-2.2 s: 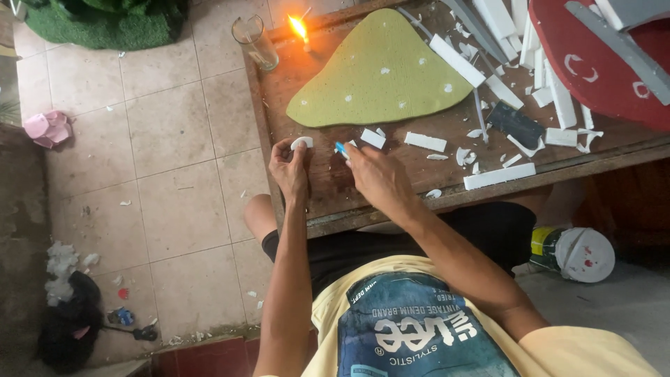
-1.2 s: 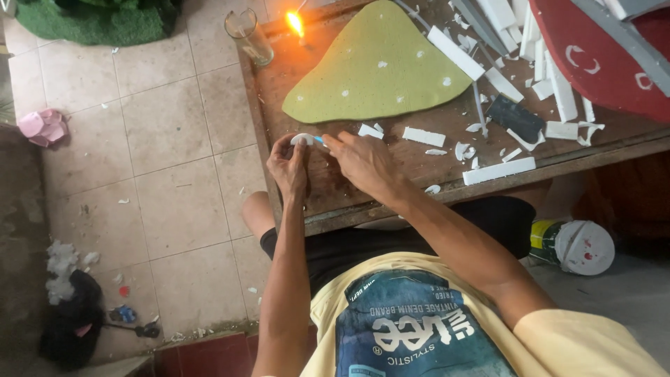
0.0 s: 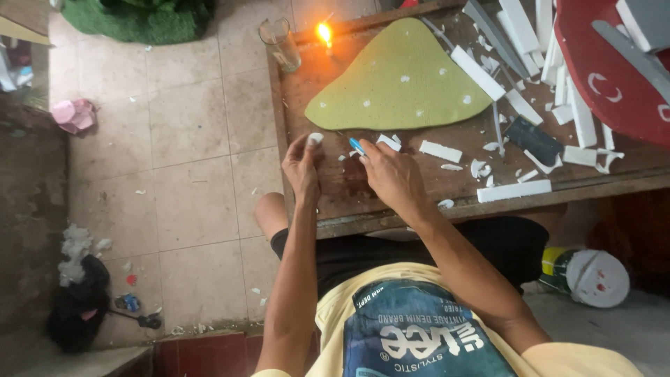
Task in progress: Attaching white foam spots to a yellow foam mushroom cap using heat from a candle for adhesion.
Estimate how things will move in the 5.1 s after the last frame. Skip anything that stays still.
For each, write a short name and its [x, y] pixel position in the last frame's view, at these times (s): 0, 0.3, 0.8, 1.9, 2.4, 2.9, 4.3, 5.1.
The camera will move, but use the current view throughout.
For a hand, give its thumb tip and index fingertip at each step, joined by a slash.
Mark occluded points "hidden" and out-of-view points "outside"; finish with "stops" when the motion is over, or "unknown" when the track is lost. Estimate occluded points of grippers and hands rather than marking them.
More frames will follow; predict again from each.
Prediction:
blue utility knife: [357, 146] [351, 132] [334, 125] [331, 131] [331, 134] [336, 142] [348, 129] [328, 135]
right hand: [367, 159]/[361, 145] [364, 143]/[354, 132] [348, 123]/[354, 126] [343, 134]/[346, 136] [345, 139]/[342, 139] [349, 147]/[347, 151] [357, 140]/[354, 134] [340, 143]/[329, 134]

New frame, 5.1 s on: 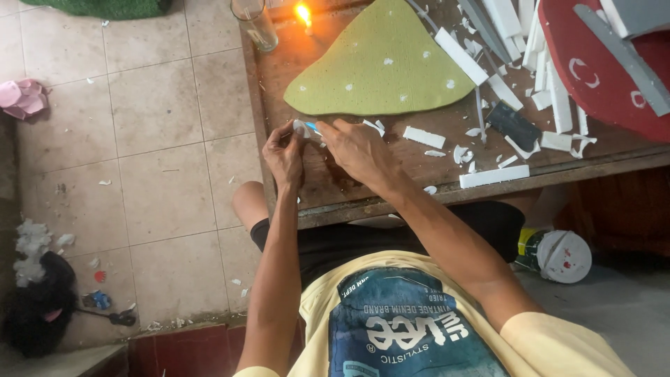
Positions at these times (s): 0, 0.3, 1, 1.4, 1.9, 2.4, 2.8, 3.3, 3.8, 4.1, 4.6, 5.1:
blue utility knife: [313, 128] [311, 128] [310, 131] [314, 134] [313, 136] [315, 140] [317, 142] [319, 135] [319, 137] [321, 137] [332, 140] [317, 132]
right hand: [326, 135]/[314, 126] [323, 137]/[315, 130] [319, 142]/[317, 141] [322, 144]/[319, 136] [320, 147]/[318, 139] [324, 153]/[320, 139] [323, 157]/[321, 142] [330, 147]/[323, 138] [331, 149]/[327, 144] [329, 148]/[326, 145] [337, 148]/[333, 140] [327, 140]/[320, 134]

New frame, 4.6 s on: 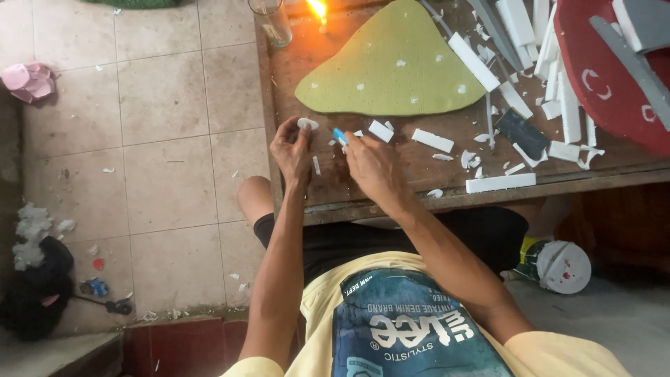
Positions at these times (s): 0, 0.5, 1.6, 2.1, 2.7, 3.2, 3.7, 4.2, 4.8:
small white foam oval: [308, 124] [309, 123] [308, 126] [309, 124] [302, 123] [303, 120] [307, 124] [323, 105] [365, 105]
blue utility knife: [341, 137] [327, 129] [324, 131] [329, 136] [346, 152] [357, 166] [373, 184] stops
dark sandpaper piece: [522, 134] [522, 134] [522, 134] [522, 134] [522, 134] [522, 134] [523, 112] [538, 114] [384, 111]
left hand: [308, 125]/[300, 118] [311, 125]/[300, 115] [311, 127]/[302, 119] [311, 127]/[302, 118] [304, 124]/[294, 116] [304, 122]/[295, 111] [308, 127]/[295, 112] [319, 112]/[315, 106] [367, 106]/[356, 103]
right hand: [349, 145]/[344, 137] [338, 137]/[332, 131] [337, 138]/[333, 140] [337, 146]/[337, 147] [356, 169]/[349, 149] [374, 187]/[366, 176] [520, 118]/[537, 100] [536, 119]/[545, 114] [381, 112]/[374, 100]

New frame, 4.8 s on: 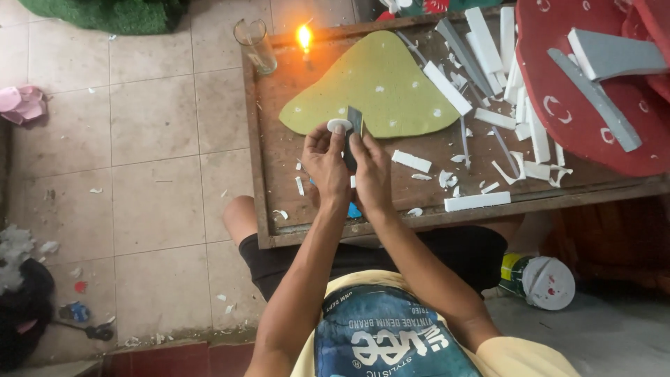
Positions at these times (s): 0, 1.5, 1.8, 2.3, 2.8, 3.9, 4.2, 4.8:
small white foam oval: [339, 125] [336, 129] [332, 122] [347, 125] [350, 127] [337, 131] [325, 118] [278, 160]
dark sandpaper piece: [353, 131] [337, 119] [360, 137] [355, 127] [344, 121] [350, 123] [338, 125] [443, 142]
left hand: [340, 126]/[331, 123] [338, 127]/[331, 124] [335, 126]/[327, 116] [348, 129]/[335, 112] [354, 131]/[345, 124] [339, 132]/[307, 114] [325, 119]/[298, 98] [273, 166]/[265, 153]
right hand: [350, 132]/[345, 121] [338, 135]/[329, 108] [356, 141]/[353, 129] [357, 139]/[350, 114] [364, 132]/[338, 113] [363, 136]/[344, 111] [344, 145]/[330, 124] [452, 148]/[457, 140]

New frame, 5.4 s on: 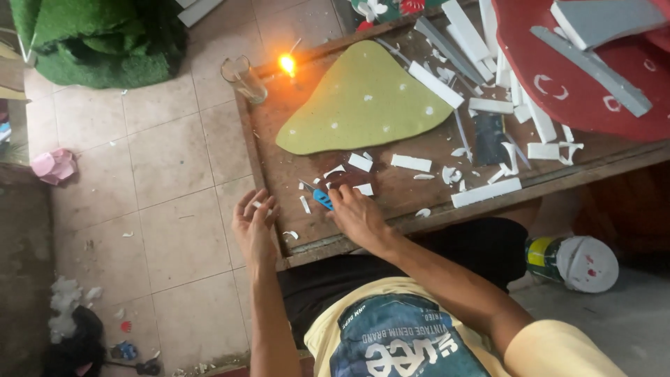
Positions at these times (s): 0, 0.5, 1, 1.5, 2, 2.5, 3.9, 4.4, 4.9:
small white foam oval: [261, 206] [315, 202] [283, 185] [291, 172] [275, 172] [280, 175] [281, 171] [285, 175] [285, 175]
blue utility knife: [323, 199] [395, 162] [344, 205] [318, 176] [286, 185] [287, 192] [270, 202] [269, 202] [267, 208]
left hand: [266, 204]/[252, 193] [348, 181]/[351, 167] [289, 186]/[276, 175] [297, 176]/[284, 165] [281, 176]/[270, 170] [285, 179]/[278, 173] stops
right hand: [332, 216]/[335, 199] [391, 178]/[397, 169] [333, 203]/[335, 203] [330, 177]/[336, 166] [308, 185]/[308, 180] [317, 185]/[320, 184] [304, 197]/[301, 183] [304, 195]/[301, 180] [302, 203]/[297, 186]

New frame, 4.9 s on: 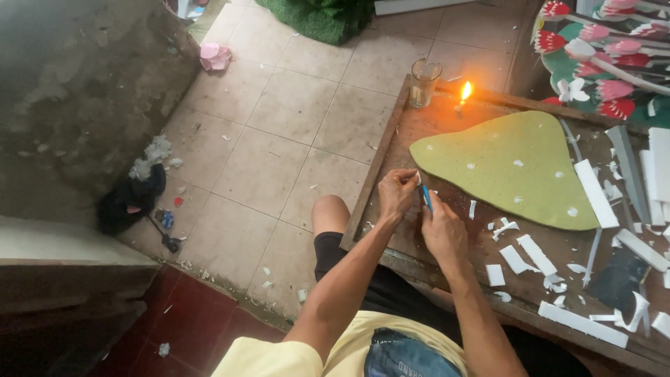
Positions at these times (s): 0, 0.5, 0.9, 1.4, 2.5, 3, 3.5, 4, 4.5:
blue utility knife: [426, 197] [430, 195] [436, 188] [431, 183] [426, 179] [424, 177] [424, 181] [429, 200] [439, 189]
right hand: [426, 210]/[429, 193] [428, 207]/[431, 189] [436, 203]/[442, 182] [430, 200]/[435, 180] [430, 204]/[429, 182] [428, 200]/[426, 179] [428, 207]/[427, 183] [430, 221]/[433, 202] [438, 207]/[442, 189]

